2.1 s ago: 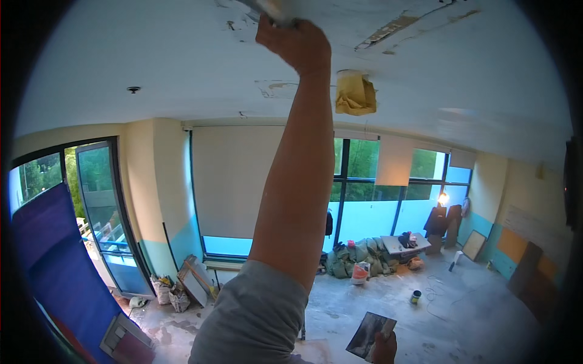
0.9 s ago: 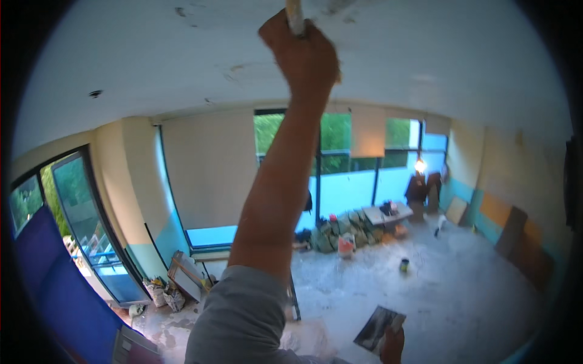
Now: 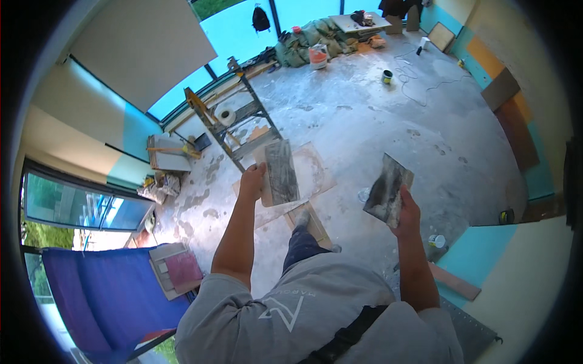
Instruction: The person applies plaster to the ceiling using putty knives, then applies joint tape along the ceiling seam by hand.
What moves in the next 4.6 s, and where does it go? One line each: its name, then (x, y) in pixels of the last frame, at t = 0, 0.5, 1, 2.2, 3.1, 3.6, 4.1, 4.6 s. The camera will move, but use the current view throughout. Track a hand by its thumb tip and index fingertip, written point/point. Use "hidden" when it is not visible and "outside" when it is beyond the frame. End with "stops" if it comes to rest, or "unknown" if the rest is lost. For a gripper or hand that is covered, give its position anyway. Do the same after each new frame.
wide putty knife with wooden grip: (278, 173) (270, 209) (277, 211) (282, 197) (263, 143) (252, 126) (239, 128) (243, 129)
smaller squarish putty knife: (388, 190) (353, 221) (351, 250) (356, 247) (293, 131) (291, 119) (297, 111) (308, 111)
left hand: (265, 164)/(267, 168) (262, 214)/(261, 215) (274, 214)/(274, 216) (280, 202)/(277, 201) (258, 161)/(246, 149) (246, 150)/(245, 133) (235, 144)/(237, 132) (249, 135)/(246, 118)
right hand: (406, 186)/(391, 178) (365, 214)/(357, 213) (360, 242)/(356, 245) (366, 239)/(357, 242) (301, 127)/(287, 127) (304, 111)/(288, 110) (316, 104)/(301, 103) (332, 105)/(320, 102)

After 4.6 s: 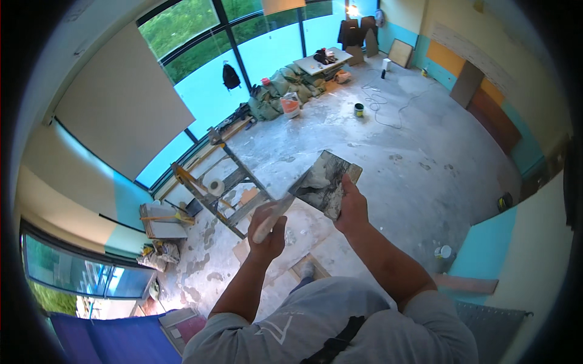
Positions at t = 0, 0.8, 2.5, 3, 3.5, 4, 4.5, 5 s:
wide putty knife with wooden grip: (274, 214) (283, 139) (302, 124) (307, 121) (285, 121) (261, 88) (219, 96) (201, 134)
smaller squarish putty knife: (325, 184) (333, 180) (406, 161) (391, 135) (386, 109) (383, 103) (325, 138) (299, 117)
left hand: (281, 218)/(276, 204) (268, 122)/(287, 126) (282, 146)/(296, 139) (304, 156)/(316, 142) (292, 164)/(273, 134) (259, 136)/(238, 102) (213, 142)/(189, 117) (215, 174)/(193, 155)
right hand: (346, 175)/(333, 173) (358, 164)/(333, 164) (431, 161)/(418, 154) (413, 130)/(403, 124) (425, 104)/(393, 92) (411, 116)/(396, 92) (365, 123)/(331, 121) (361, 91)/(321, 88)

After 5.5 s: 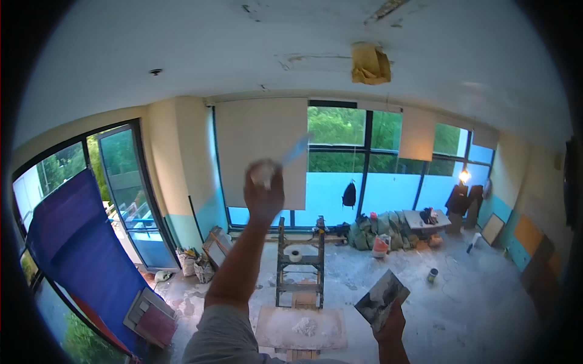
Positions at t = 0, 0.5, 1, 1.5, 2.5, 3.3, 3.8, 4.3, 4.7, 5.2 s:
wide putty knife with wooden grip: (282, 159) outside (182, 5) outside (179, 22) (371, 9) (365, 293) (329, 284) (346, 293) (349, 293)
smaller squarish putty knife: (382, 299) (380, 309) (387, 316) (379, 317) (393, 330) (405, 346) (380, 319) (387, 312) (383, 314) (384, 318)
left hand: (282, 170)/(275, 165) (217, 4)/(197, 3) (182, 8)/(161, 17) outside (185, 26)/(170, 43) (390, 41)/(365, 26) (366, 270)/(366, 273) (325, 282)/(326, 280) (341, 307)/(341, 296) (339, 294)/(346, 288)
right hand: (399, 302)/(388, 293) (394, 311)/(385, 304) (399, 321)/(392, 314) (391, 320)/(385, 315) (393, 340)/(400, 333) (411, 354)/(415, 344) (397, 319)/(386, 312) (404, 312)/(393, 305) (398, 314)/(389, 307) (400, 313)/(389, 311)

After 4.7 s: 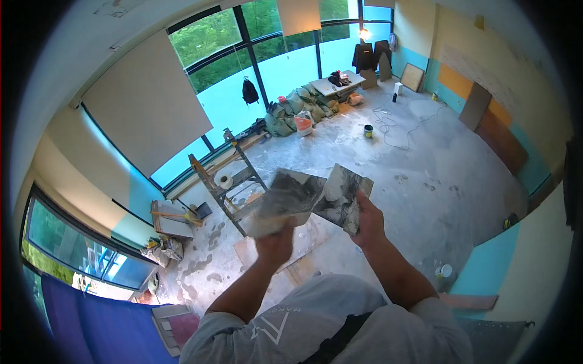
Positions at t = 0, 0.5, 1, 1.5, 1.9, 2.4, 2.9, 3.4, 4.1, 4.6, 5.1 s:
wide putty knife with wooden grip: (285, 200) (291, 196) (304, 191) (216, 102) hidden hidden hidden hidden (357, 217) (335, 236) (318, 194)
smaller squarish putty knife: (343, 198) (348, 202) (354, 198) (368, 194) (376, 201) (389, 209) (387, 218) (388, 217) (390, 204) (388, 183) (377, 215)
left hand: (291, 219)/(282, 206) (282, 203)/(284, 193) (298, 203)/(305, 195) (219, 121)/(207, 109) unknown
right hand: (361, 191)/(346, 188) (363, 189)/(350, 191) (368, 189)/(358, 190) (380, 188)/(371, 184) (384, 203)/(377, 195) (399, 211)/(394, 204) (403, 215)/(394, 214) (404, 214)/(395, 209) (407, 201)/(394, 195) (389, 205)/(396, 183) (379, 224)/(377, 219)

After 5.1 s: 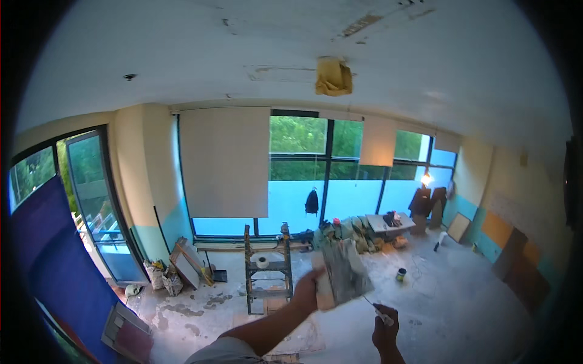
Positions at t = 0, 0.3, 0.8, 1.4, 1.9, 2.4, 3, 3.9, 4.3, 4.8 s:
wide putty knife with wooden grip: (342, 275) (237, 76) outside (321, 65) (373, 307) (348, 292) (375, 260) (380, 303) (403, 217) (381, 56)
smaller squarish putty knife: (378, 310) (369, 325) (383, 334) (386, 333) (396, 308) (415, 299) (378, 304) (417, 294) (414, 326) (417, 363)
left hand: (319, 266)/(328, 263) (250, 95)/(248, 94) outside (335, 107)/(316, 97) (354, 322)/(366, 306) (331, 301)/(345, 294) (360, 263)/(364, 255) (372, 285)/(381, 296) (388, 218)/(394, 214) (387, 60)/(382, 58)
right hand: (377, 318)/(377, 313) (374, 335)/(377, 327) (384, 346)/(388, 339) (392, 339)/(394, 331) (405, 310)/(397, 303) (423, 303)/(426, 298) (389, 302)/(390, 300) (413, 297)/(418, 291) (409, 326)/(413, 321) outside

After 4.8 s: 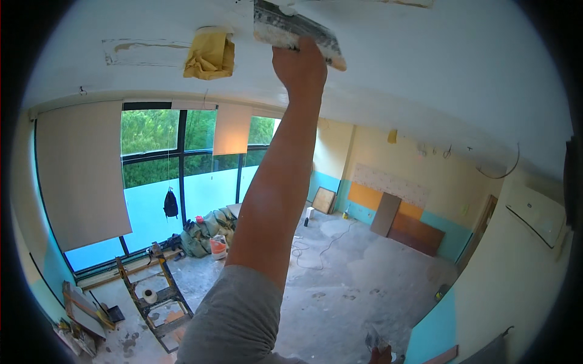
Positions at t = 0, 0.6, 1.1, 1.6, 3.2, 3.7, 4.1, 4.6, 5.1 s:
wide putty knife with wooden grip: (297, 31) outside (256, 11) (378, 11) outside outside outside outside (206, 347)
smaller squarish putty knife: (374, 341) (379, 345) (369, 346) (377, 356) outside outside outside outside (254, 362)
left hand: (307, 36)/(296, 33) outside (261, 2)/(248, 9) (401, 27)/(382, 12) outside outside outside outside (203, 347)/(199, 345)
right hand: (372, 350)/(380, 345) (380, 352)/(383, 350) (372, 353)/(374, 346) (380, 359)/(381, 351) outside outside outside outside (262, 356)/(260, 360)

